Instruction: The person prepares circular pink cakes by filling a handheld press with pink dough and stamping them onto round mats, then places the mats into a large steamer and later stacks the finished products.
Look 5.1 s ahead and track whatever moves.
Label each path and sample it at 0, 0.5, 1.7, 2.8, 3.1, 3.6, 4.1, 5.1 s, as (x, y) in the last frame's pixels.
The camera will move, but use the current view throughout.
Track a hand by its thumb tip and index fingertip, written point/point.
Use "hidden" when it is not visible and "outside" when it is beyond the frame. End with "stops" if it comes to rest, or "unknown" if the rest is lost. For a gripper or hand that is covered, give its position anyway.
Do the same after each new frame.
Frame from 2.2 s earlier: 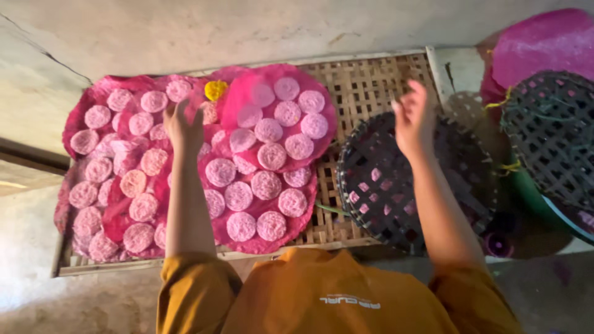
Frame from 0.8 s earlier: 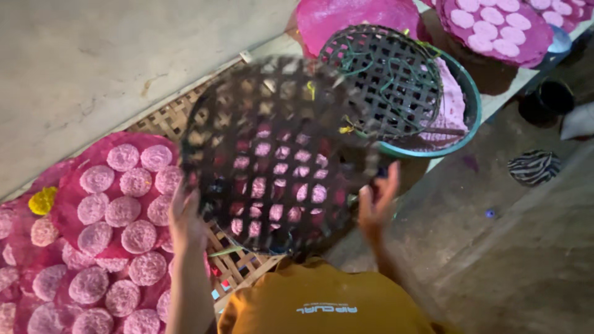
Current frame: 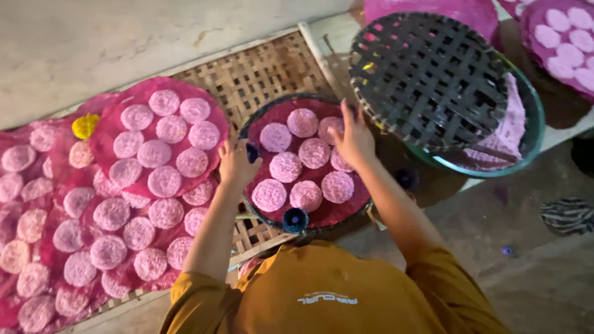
red round mat with cakes: (304, 163) (304, 163) (304, 163) (317, 167) (305, 170) (173, 233) (177, 215) (177, 215)
black woven round tray: (304, 165) (304, 165) (304, 165) (304, 165) (304, 165) (304, 165) (304, 169) (410, 80)
small dark purple cup: hidden (339, 142) (414, 188) (409, 200) stops
left hand: (261, 162)/(244, 137) (296, 236)/(305, 203) (266, 190)/(253, 166) (259, 177)/(252, 174) (244, 182)/(245, 167) (91, 242)/(73, 222) (237, 187)/(228, 174) (269, 129)/(259, 98)
right hand: (331, 132)/(345, 102) (329, 150)/(344, 122) (398, 198)/(418, 181) (374, 156)/(380, 155) (349, 155)/(353, 154) (266, 229)/(267, 219) (338, 222)/(354, 207) (418, 152)/(431, 138)

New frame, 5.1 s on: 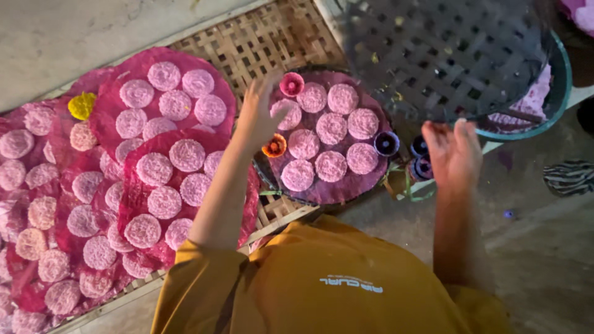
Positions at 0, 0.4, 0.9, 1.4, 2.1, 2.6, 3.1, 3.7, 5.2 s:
mauve round mat with cakes: (329, 139) (329, 139) (329, 139) (329, 139) (329, 139) (329, 139) (317, 143) (309, 146) (201, 87)
black woven round tray with green strings: (325, 139) (325, 139) (325, 139) (325, 139) (325, 139) (325, 139) (325, 139) (325, 139) (302, 148)
small orange cup: (274, 146) (268, 148) (293, 97) hidden hidden (427, 146) (416, 143) stops
small red cup: (291, 84) (291, 84) (299, 101) (389, 172) (434, 152) hidden hidden hidden hidden
small navy cup: (386, 143) (374, 144) (400, 172) (376, 183) (428, 140) (405, 128) stops
left hand: (288, 110)/(275, 75) (278, 151)/(266, 135) (297, 101)/(283, 84) (362, 197)/(367, 148) (286, 167)/(276, 148) (272, 152)/(262, 137) (260, 140)/(254, 128) (248, 133)/(255, 107) (249, 187)/(250, 179)
right hand: (448, 129)/(458, 113) (360, 151)/(383, 122) (387, 178)/(408, 152) (363, 191)/(379, 163) (410, 151)/(448, 133) (413, 151)/(446, 134) (372, 133)/(377, 128) (358, 118)/(365, 115) (356, 196)/(356, 203)

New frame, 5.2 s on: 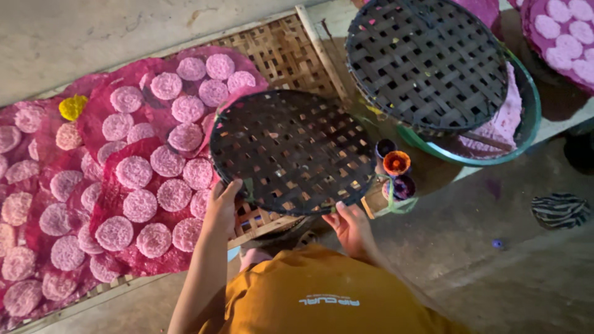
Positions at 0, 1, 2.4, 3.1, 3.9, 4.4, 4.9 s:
black woven round tray with green strings: (293, 151) (325, 153) outside outside outside outside outside
magenta round mat with cakes: (566, 35) (566, 35) (566, 35) (560, 43) (542, 43) (569, 44) (579, 70)
left hand: (239, 183)/(241, 177) (271, 203)/(274, 190) (535, 273)/(531, 263) outside outside outside outside
right hand: (342, 204)/(341, 211) (444, 179)/(444, 172) outside outside outside outside outside

